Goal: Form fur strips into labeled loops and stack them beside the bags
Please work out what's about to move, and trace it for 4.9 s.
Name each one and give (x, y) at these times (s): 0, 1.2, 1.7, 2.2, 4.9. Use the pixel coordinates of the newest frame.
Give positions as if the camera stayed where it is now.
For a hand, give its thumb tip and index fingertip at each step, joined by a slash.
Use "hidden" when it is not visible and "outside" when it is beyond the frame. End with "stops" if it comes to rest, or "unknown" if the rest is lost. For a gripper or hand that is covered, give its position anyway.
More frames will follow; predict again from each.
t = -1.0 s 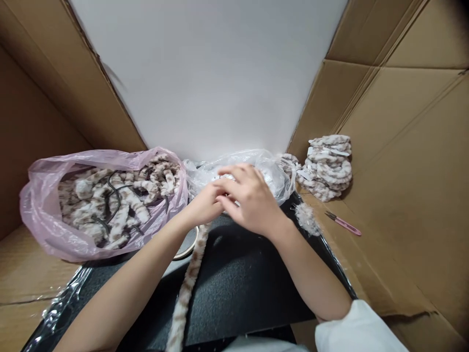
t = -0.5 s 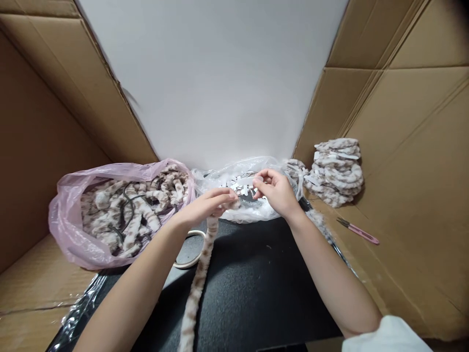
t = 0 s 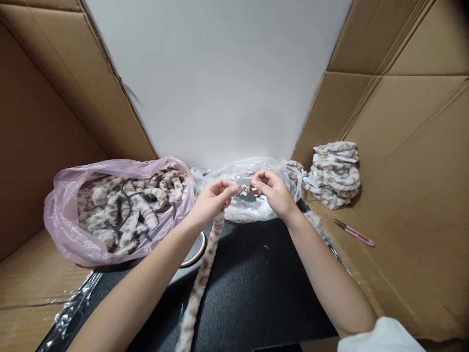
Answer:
spotted cream and brown fur strip: (207, 259) (216, 265) (217, 268) (215, 265) (214, 253)
left hand: (240, 188)/(235, 190) (242, 189)/(240, 195) (242, 191)/(239, 196) (239, 187)/(237, 193) (228, 181)/(226, 185)
right hand: (251, 181)/(254, 183) (238, 195)/(241, 188) unknown

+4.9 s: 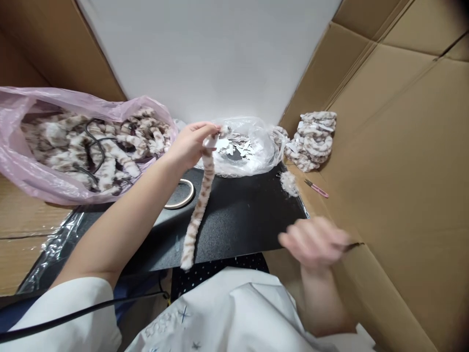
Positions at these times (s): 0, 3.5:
spotted cream and brown fur strip: (204, 194) (197, 187)
left hand: (219, 128)/(217, 133) (207, 122)/(203, 124)
right hand: (291, 266)/(277, 285) (319, 131)/(301, 125)

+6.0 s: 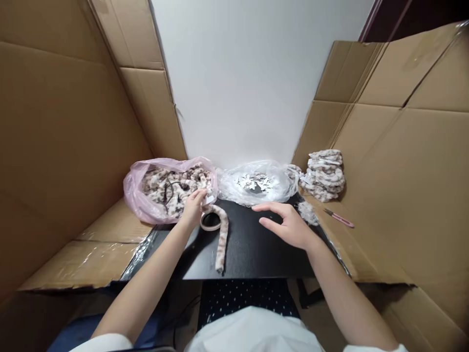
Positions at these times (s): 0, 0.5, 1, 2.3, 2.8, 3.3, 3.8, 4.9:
spotted cream and brown fur strip: (224, 223) (236, 209) (233, 200) (232, 212) (233, 213) (232, 214) stops
left hand: (209, 188)/(209, 193) (251, 169)/(247, 175) (248, 173)/(245, 180) (249, 173)/(243, 187) (252, 182)/(245, 191) (255, 182)/(250, 194) (254, 181)/(248, 193) (247, 172)/(239, 184)

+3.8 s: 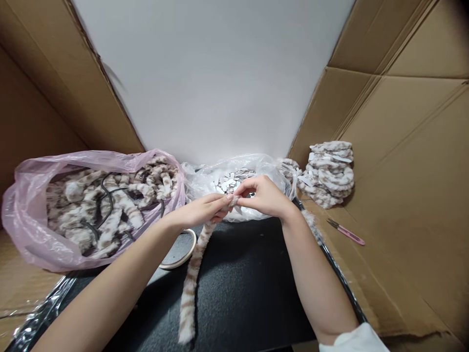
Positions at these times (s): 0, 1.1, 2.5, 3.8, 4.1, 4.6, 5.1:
spotted cream and brown fur strip: (196, 260) (192, 259) (200, 256) (206, 252) (205, 253) (209, 250) (201, 249)
white tape roll: (176, 248) (176, 248) (240, 201) (240, 187) (238, 187) (241, 184) (236, 183)
left hand: (236, 195)/(226, 213) (225, 179)/(213, 197) (230, 197)/(237, 209) (238, 201)/(240, 201) (237, 197)/(238, 200) (235, 195)/(236, 208) (236, 195)/(234, 205)
right hand: (237, 202)/(233, 202) (207, 220)/(205, 220) (249, 197)/(244, 189) (248, 163)/(242, 176) (240, 179)/(241, 174) (248, 166)/(247, 177) (240, 184)/(246, 181)

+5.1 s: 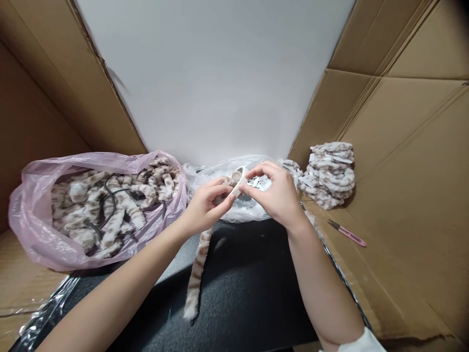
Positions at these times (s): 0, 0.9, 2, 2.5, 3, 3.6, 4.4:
spotted cream and brown fur strip: (202, 249) (197, 247) (198, 249) (200, 250) (196, 251) (196, 251) (192, 252)
white tape roll: (237, 184) (235, 189) (236, 193) (236, 191) (236, 193) (236, 194) (233, 200)
left hand: (237, 195)/(235, 205) (236, 198)/(228, 209) (236, 200)/(229, 212) (235, 198)/(229, 210) (234, 200)/(230, 210) (235, 201)/(227, 212) (237, 207)/(228, 219)
right hand: (241, 185)/(246, 182) (243, 190)/(238, 187) (238, 198)/(247, 188) (241, 194)/(247, 182) (245, 188)/(251, 176) (246, 197)/(253, 186) (249, 192)/(253, 202)

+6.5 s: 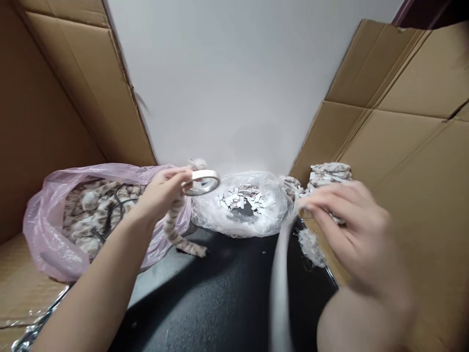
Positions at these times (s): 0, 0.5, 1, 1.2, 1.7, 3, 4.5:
spotted cream and brown fur strip: (170, 223) (182, 228) (217, 236) (217, 245) (211, 245) (210, 246) (201, 258)
white tape roll: (201, 182) (213, 209) (226, 239) stops
strip of white tape: (280, 264) (306, 183) (342, 184) (272, 173) (258, 179) (260, 183) hidden
left hand: (184, 173)/(185, 181) (237, 231)/(233, 236) (234, 210)/(225, 219) (237, 210)/(231, 217) (235, 207)/(233, 214) (238, 209)/(231, 215) (240, 220)/(243, 229)
right hand: (321, 209)/(309, 209) (307, 186)/(320, 159) (305, 175)/(316, 156) (247, 204)/(264, 165) (232, 212)/(248, 178) (237, 215)/(247, 176) (245, 228)/(249, 238)

